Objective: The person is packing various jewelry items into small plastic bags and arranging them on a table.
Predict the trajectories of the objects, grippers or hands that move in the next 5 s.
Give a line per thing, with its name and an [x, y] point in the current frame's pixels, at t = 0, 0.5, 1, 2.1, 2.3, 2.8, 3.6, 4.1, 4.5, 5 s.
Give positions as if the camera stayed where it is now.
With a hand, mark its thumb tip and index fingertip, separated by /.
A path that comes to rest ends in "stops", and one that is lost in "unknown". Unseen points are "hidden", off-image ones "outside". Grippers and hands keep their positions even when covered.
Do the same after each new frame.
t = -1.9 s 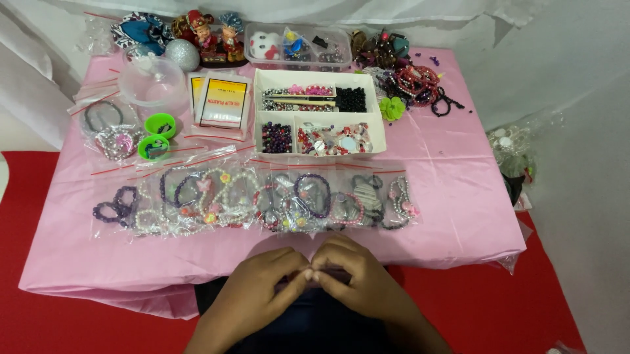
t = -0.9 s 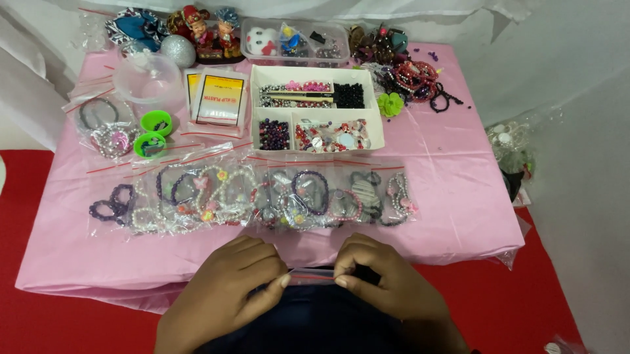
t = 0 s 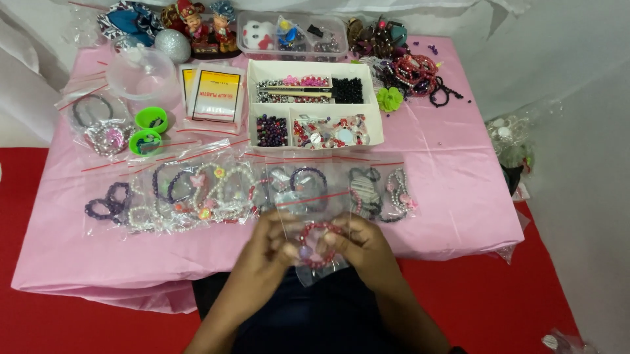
zip bag with red bead bracelet: [318, 241] [315, 230] [411, 191] [398, 210] [340, 225] [271, 222] [284, 234] [312, 230] [308, 234] hidden
zip bag with silver bead bracelet: [397, 192] [397, 192] [397, 192] [394, 202] [334, 209] [260, 193] [282, 206] [304, 207] [303, 212] [281, 192]
zip bag with black bracelet and pink charm: hidden hidden hidden hidden [390, 201] [390, 201] [417, 171] [324, 225] [312, 228] [298, 213]
left hand: [295, 245]/[297, 218] [306, 256]/[298, 221] [286, 246]/[291, 231] [326, 245]/[319, 209] [331, 219]/[325, 203] [254, 195]/[256, 195] [273, 200]/[270, 212] [281, 192]/[289, 203] [302, 195]/[293, 174] [270, 178]/[259, 158]
right hand: [325, 236]/[323, 241] [324, 235]/[322, 229] [422, 187]/[423, 173] [394, 207]/[399, 193] [325, 228]/[339, 206] [400, 185]/[412, 182] [432, 171]/[446, 156] [337, 210]/[350, 200] [314, 219]/[335, 187] [304, 244]/[315, 210]

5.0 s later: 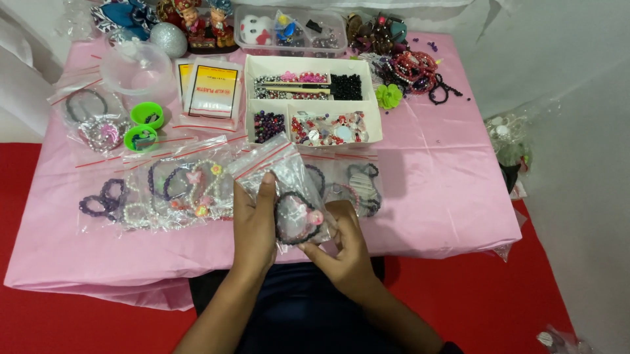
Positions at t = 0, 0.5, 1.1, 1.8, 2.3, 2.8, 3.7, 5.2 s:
zip bag with black bracelet and pink charm: [296, 210] [302, 222] [319, 245] [319, 239] [321, 239] [320, 242] [303, 241] [324, 244]
zip bag with pink bead bracelet: [339, 195] [339, 195] [339, 195] [339, 195] [339, 195] [339, 195] [360, 194] [327, 232]
left hand: [268, 175]/[256, 154] [279, 186]/[278, 218] [301, 215]/[303, 208] [300, 223]/[304, 220] [302, 221]/[304, 219] [306, 224]/[311, 221] [289, 224]/[292, 224] [302, 229]/[302, 210]
right hand: [302, 242]/[314, 208] [346, 214]/[341, 210] [338, 209]/[337, 218] [337, 219]/[326, 214] [341, 219]/[329, 214] [338, 223]/[326, 217] [383, 164]/[388, 163] [353, 216]/[352, 205]

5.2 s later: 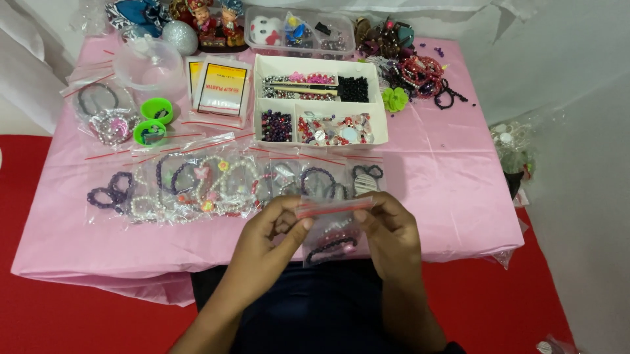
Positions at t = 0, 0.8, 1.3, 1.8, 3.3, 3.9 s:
left hand: [309, 224]/[309, 206] [307, 229]/[305, 229] [314, 239]/[306, 233] [306, 223]/[312, 220] [329, 233]/[324, 225] [310, 217]/[305, 214]
right hand: [359, 213]/[358, 202] [353, 214]/[349, 206] [355, 207]/[352, 203] [351, 215]/[350, 207] [344, 222]/[336, 221] [356, 193]/[354, 183]

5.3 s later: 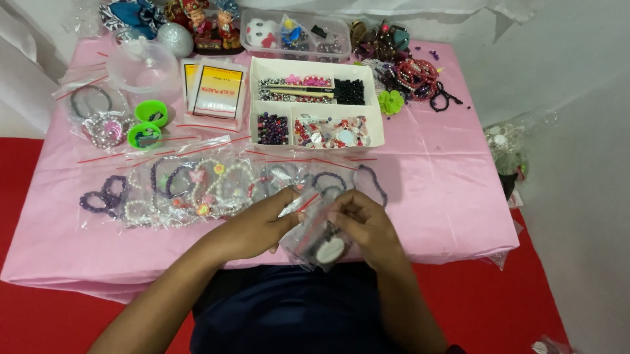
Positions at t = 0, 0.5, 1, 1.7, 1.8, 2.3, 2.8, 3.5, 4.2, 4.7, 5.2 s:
zip bag with striped hair tie: [325, 244] [319, 238] [313, 249] [310, 237] [310, 236] [310, 236] [311, 247] [328, 235] [321, 240] stops
left hand: [300, 211]/[306, 204] [305, 215]/[300, 216] [307, 238]/[308, 231] [302, 221]/[303, 215] [303, 219]/[304, 215] [283, 235]/[304, 224] [285, 241]/[300, 235] [310, 207]/[323, 190] [308, 208]/[319, 198] [311, 216]/[318, 212] [305, 217]/[316, 210]
right hand: [331, 214]/[332, 211] [318, 208]/[323, 206] [325, 244]/[318, 214] [332, 230]/[337, 206] [331, 231]/[333, 205] [326, 242]/[331, 212] [322, 226]/[323, 220] [352, 202]/[350, 192] [343, 212]/[352, 190] [341, 212]/[334, 200] [335, 223]/[342, 186]

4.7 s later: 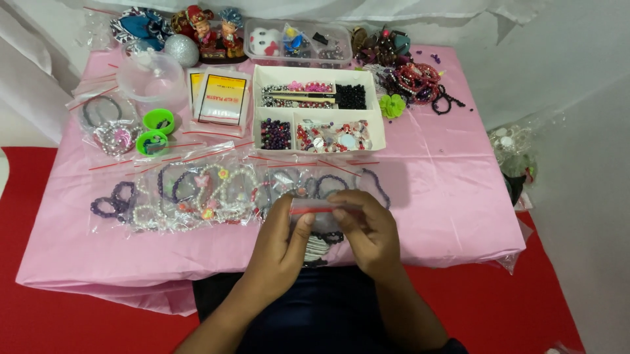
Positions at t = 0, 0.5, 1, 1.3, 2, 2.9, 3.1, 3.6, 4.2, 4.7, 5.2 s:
zip bag with striped hair tie: [316, 243] [316, 242] [320, 248] [324, 251] [290, 246] [272, 238] [273, 235] [308, 238] [309, 244] [309, 249] [311, 248]
zip bag with purple bead bracelet: [332, 189] [332, 189] [332, 189] [332, 189] [332, 189] [332, 200] [359, 189] [328, 234] [316, 241] [323, 245] [312, 254]
left hand: [308, 215]/[316, 212] [301, 215]/[314, 209] [311, 232]/[312, 215] [322, 229]/[322, 232] [270, 229]/[278, 228] [258, 206]/[257, 213] [260, 202]/[258, 212] [296, 210]/[300, 208] [308, 205]/[302, 214] [313, 211]/[321, 191] [303, 212]/[311, 215]
right hand: [338, 211]/[332, 200] [332, 222]/[340, 186] [344, 215]/[338, 220] [347, 222]/[340, 221] [397, 194]/[390, 185] [346, 177]/[350, 180] [375, 172]/[381, 172] [351, 201]/[361, 211] [318, 201]/[317, 187] [321, 204]/[321, 194] [322, 209]/[317, 202]

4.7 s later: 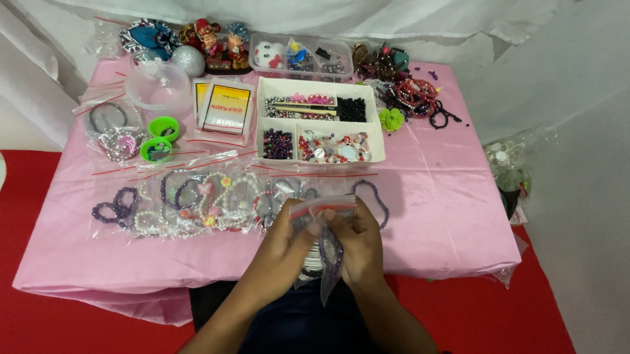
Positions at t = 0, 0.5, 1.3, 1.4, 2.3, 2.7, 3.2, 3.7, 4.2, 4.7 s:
zip bag with striped hair tie: [313, 256] [316, 255] [289, 244] [283, 241] [305, 242] [311, 237] [316, 244] [321, 252] [317, 259] [314, 257]
zip bag with purple bead bracelet: [329, 252] [319, 259] [294, 249] [288, 246] [308, 250] [315, 245] [316, 246] [317, 256] [319, 269] [316, 268]
zip bag with thin purple bracelet: [370, 204] [370, 204] [370, 204] [370, 204] [388, 207] [385, 259] [326, 241] [325, 255] [324, 265] [322, 261]
left hand: [319, 218]/[326, 199] [310, 219]/[316, 223] [277, 217]/[281, 219] [267, 214]/[272, 214] [295, 209]/[298, 210] [304, 204]/[307, 206] [303, 218]/[312, 215] [321, 227]/[325, 206] [315, 230]/[320, 225] [310, 227]/[312, 224]
right hand: [325, 212]/[325, 203] [327, 217]/[322, 210] [396, 184]/[392, 177] [397, 183]/[391, 184] [395, 194]/[393, 193] [407, 234]/[399, 221] [338, 205]/[341, 184] [338, 210]/[329, 205] [342, 228]/[335, 210] [339, 231]/[342, 194]

